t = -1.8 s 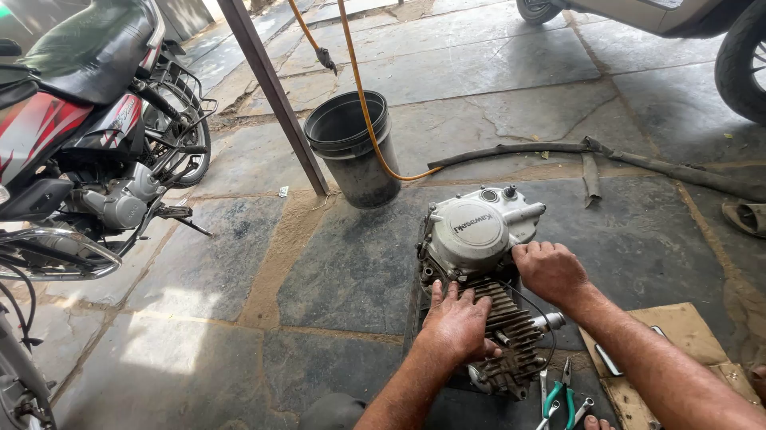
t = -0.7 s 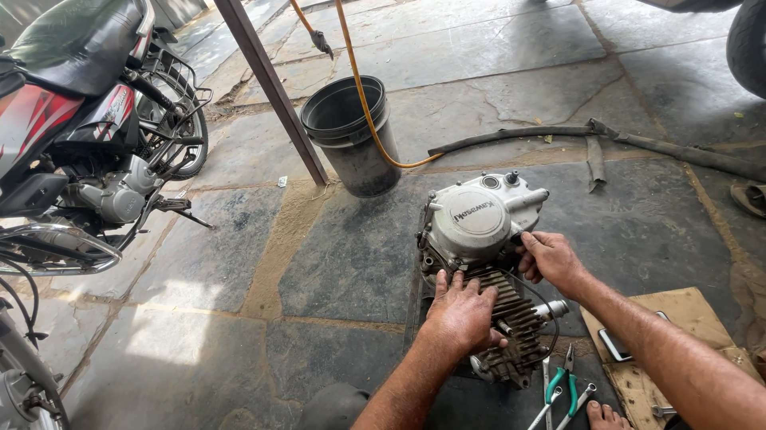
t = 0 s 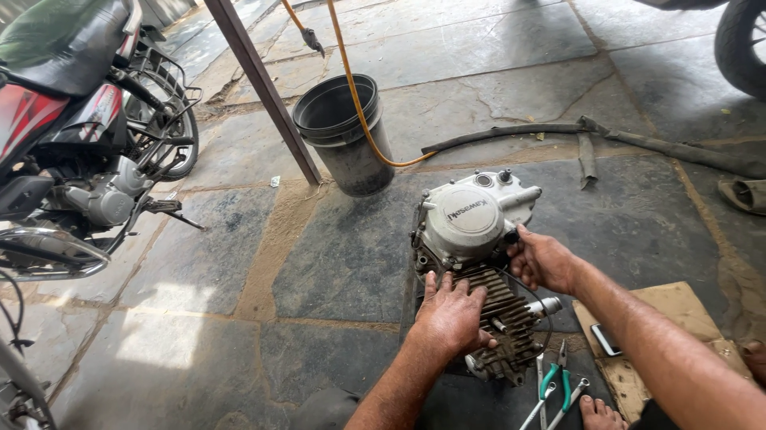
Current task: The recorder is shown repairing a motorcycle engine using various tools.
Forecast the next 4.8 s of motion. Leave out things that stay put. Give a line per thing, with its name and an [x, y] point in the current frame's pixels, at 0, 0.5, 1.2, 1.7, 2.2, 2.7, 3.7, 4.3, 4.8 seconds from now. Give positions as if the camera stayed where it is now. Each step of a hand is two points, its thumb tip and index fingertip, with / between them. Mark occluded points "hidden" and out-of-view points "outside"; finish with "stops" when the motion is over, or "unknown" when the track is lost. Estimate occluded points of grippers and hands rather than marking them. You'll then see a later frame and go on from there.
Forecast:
right hand: [523, 224]/[511, 255] [509, 228]/[500, 255] [506, 228]/[495, 255] [506, 248]/[521, 254] [507, 246]/[524, 248] [506, 236]/[519, 249] [501, 244]/[511, 246] [501, 238]/[505, 251] [504, 249]/[509, 242]

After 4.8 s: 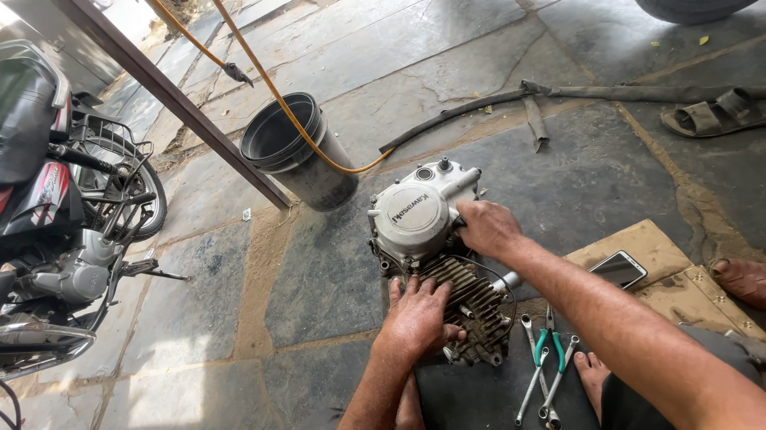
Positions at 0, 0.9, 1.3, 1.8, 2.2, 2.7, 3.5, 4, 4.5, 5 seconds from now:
black oil filler cap: [460, 220] [464, 221] [461, 228] [459, 236] [459, 242] [460, 235] [462, 226] stops
left hand: [464, 339]/[447, 284] [460, 335]/[443, 283] [462, 336]/[443, 282] [460, 314]/[434, 257] [461, 281]/[414, 231] [461, 290]/[419, 235] [452, 295]/[413, 237] [448, 296]/[408, 238] [449, 296]/[408, 238] [454, 296]/[414, 239]
right hand: [462, 228]/[466, 221] [473, 218]/[474, 215] [470, 231]/[474, 219] [461, 233]/[473, 226] [459, 234]/[467, 238] [464, 224]/[465, 233] [462, 232]/[474, 224] [465, 227]/[482, 228] [474, 206]/[470, 237] [472, 216]/[467, 232]

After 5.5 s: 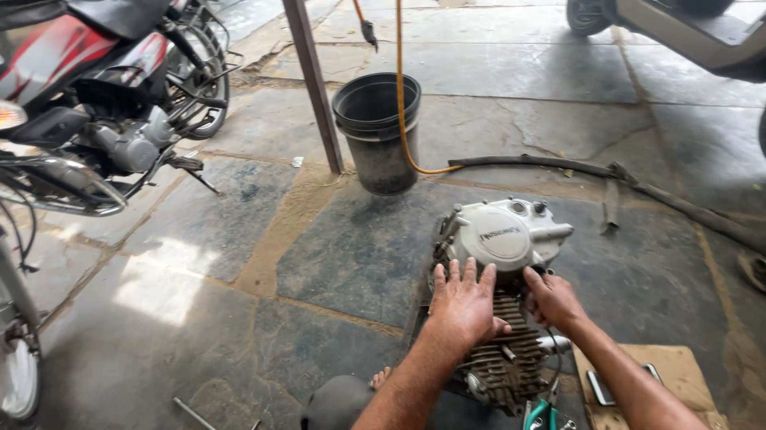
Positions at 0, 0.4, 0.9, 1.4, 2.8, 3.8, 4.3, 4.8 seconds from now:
black oil filler cap: [527, 277] [541, 269] [537, 272] [533, 274] [534, 261] [541, 268] [537, 260] [531, 265]
left hand: [509, 330]/[488, 262] [509, 333]/[489, 268] [506, 335]/[487, 270] [499, 331]/[481, 274] [489, 338]/[476, 273] [494, 333]/[476, 272] [498, 339]/[484, 278] [497, 337]/[483, 273]
right hand: [529, 269]/[521, 291] [538, 275]/[548, 280] [529, 270]/[542, 276] [541, 269]/[535, 279] [537, 264]/[549, 268] [557, 287]/[568, 269] [540, 268]/[553, 264] [545, 259]/[532, 272]

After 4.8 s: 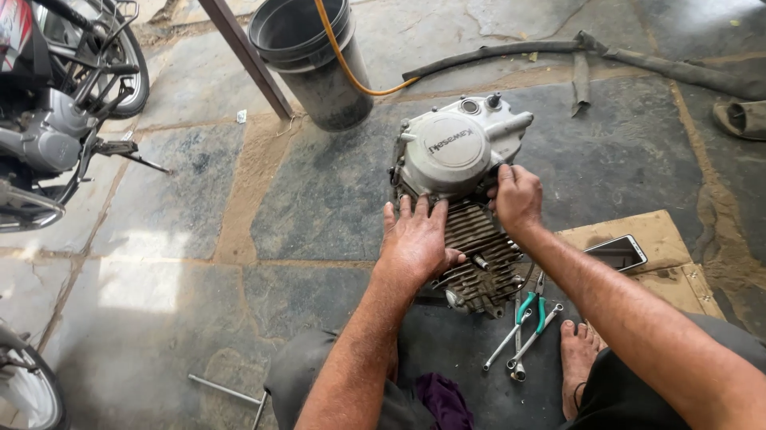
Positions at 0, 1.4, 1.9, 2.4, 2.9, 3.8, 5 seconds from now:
black oil filler cap: [493, 176] [498, 170] [493, 173] [491, 170] [486, 172] [496, 176] [474, 172]
left hand: [462, 259]/[440, 197] [468, 265]/[446, 201] [474, 268]/[453, 203] [476, 272]/[458, 206] [474, 271]/[458, 208] [465, 269]/[445, 206] [463, 273]/[450, 209]
right hand: [505, 166]/[495, 183] [493, 176]/[514, 172] [487, 185]/[504, 184] [482, 186]/[497, 177] [494, 173]/[500, 177] [507, 166]/[505, 184] [479, 159]/[473, 183]

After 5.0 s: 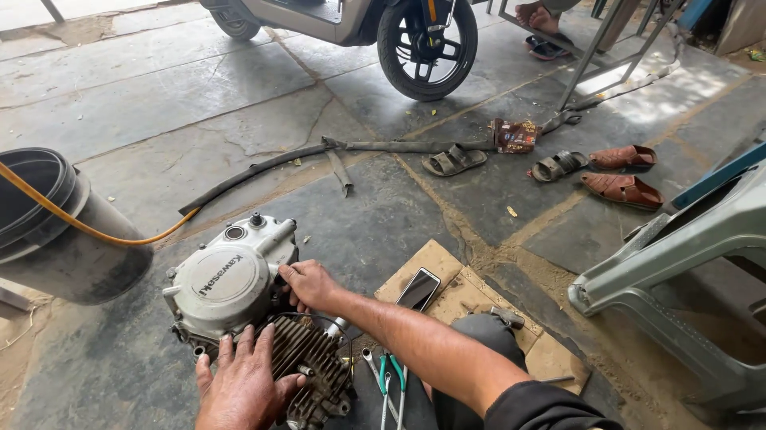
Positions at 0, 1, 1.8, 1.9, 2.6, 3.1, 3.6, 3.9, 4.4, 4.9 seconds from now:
left hand: [304, 382]/[268, 326] [313, 376]/[275, 321] [322, 373]/[285, 318] [322, 372]/[285, 317] [321, 374]/[286, 316] [311, 385]/[272, 330] [312, 396]/[272, 338] [312, 397]/[273, 339] [301, 412]/[263, 351] [295, 428]/[271, 364]
right hand: [279, 267]/[285, 289] [293, 285]/[303, 274] [307, 264]/[307, 277] [306, 266]/[310, 279] [305, 265]/[300, 276] [332, 262]/[315, 241] [333, 275]/[303, 252] [338, 272]/[311, 251] [380, 229]/[378, 237] [415, 245]/[412, 252]

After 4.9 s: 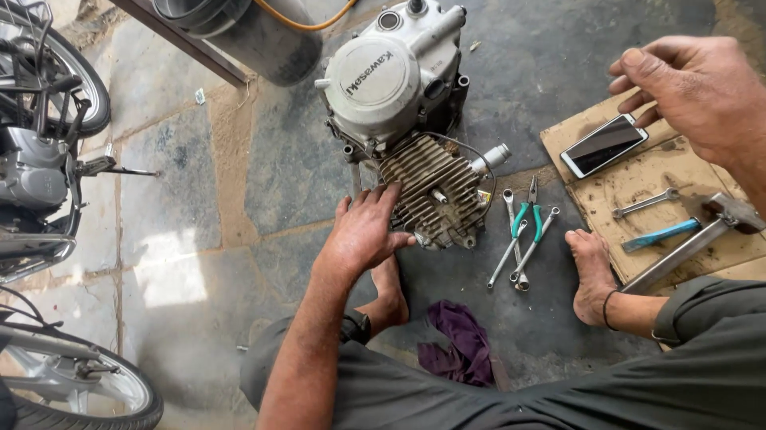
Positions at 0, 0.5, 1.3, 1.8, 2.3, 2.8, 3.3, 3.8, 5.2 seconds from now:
left hand: [412, 245]/[397, 183] [434, 240]/[393, 191] [432, 228]/[403, 186] [426, 220]/[403, 183] [425, 200]/[387, 161] [267, 189]/[305, 194] [309, 177]/[329, 162] [348, 158]/[344, 132] [410, 114]/[427, 88]
right hand: [630, 62]/[618, 73] [556, 122]/[572, 95] [500, 174]/[504, 133] [467, 205]/[463, 186] [455, 207]/[455, 203] [456, 212]/[458, 211] [441, 164]/[455, 151] [454, 93]/[472, 83] [444, 126]/[451, 131]

